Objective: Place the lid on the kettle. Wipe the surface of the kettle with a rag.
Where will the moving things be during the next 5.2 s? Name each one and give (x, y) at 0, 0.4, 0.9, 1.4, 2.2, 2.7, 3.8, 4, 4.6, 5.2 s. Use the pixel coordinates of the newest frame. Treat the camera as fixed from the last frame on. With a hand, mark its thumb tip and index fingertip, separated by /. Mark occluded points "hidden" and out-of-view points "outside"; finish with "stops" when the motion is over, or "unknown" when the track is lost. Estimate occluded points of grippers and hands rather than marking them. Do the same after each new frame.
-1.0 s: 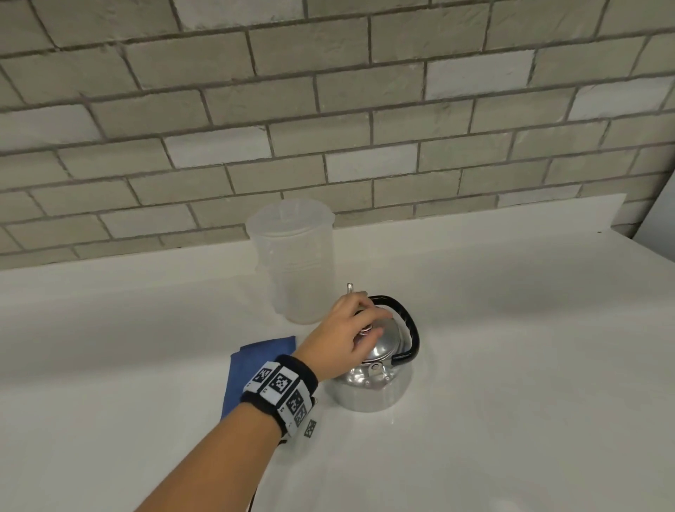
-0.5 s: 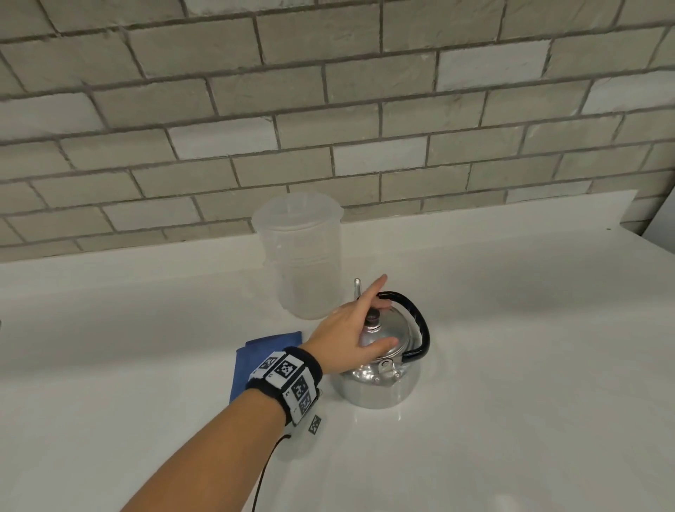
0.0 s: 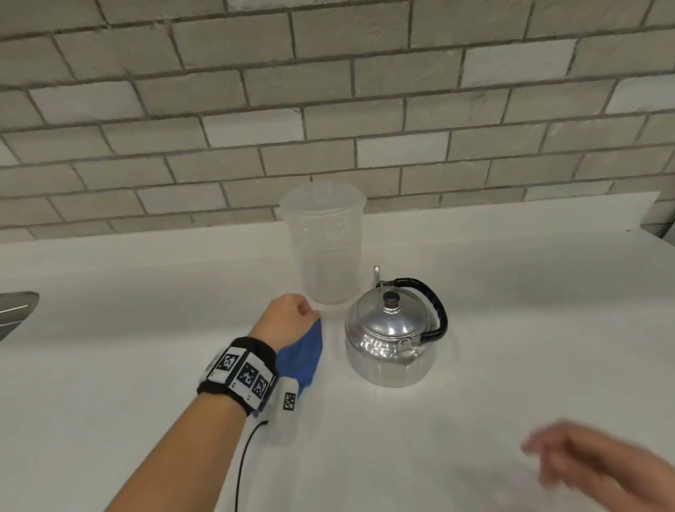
steel kettle with black handle: (392, 338) (392, 337) (393, 338) (391, 340) (386, 343) (373, 335) (389, 337) (389, 335) (390, 343) (376, 339)
blue rag: (288, 347) (296, 354) (355, 328) (353, 322) (348, 326) (343, 335) (358, 328) (360, 333) (351, 329) (340, 337)
round steel lid with dark knob: (391, 311) (391, 311) (392, 311) (391, 312) (382, 312) (364, 311) (391, 313) (389, 310) (384, 310) hidden

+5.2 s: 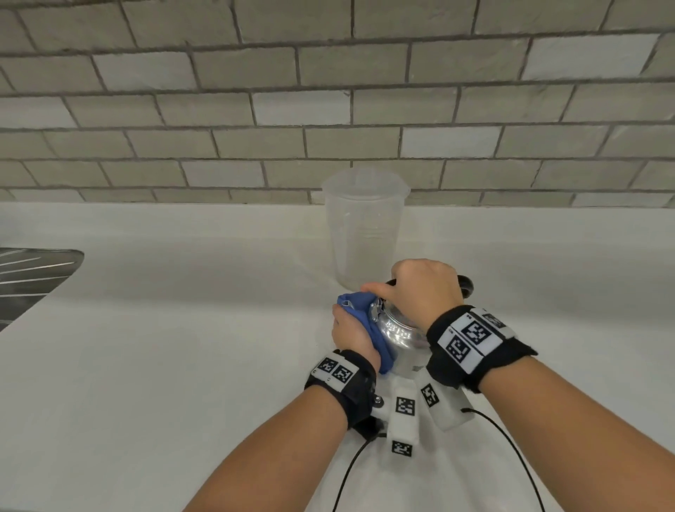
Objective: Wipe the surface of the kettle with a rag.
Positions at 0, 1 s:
steel kettle with black handle: (407, 330) (423, 328)
blue rag: (367, 325) (391, 344)
left hand: (347, 312)/(355, 312) (372, 307)/(384, 313)
right hand: (362, 281)/(405, 291) (408, 266)/(427, 280)

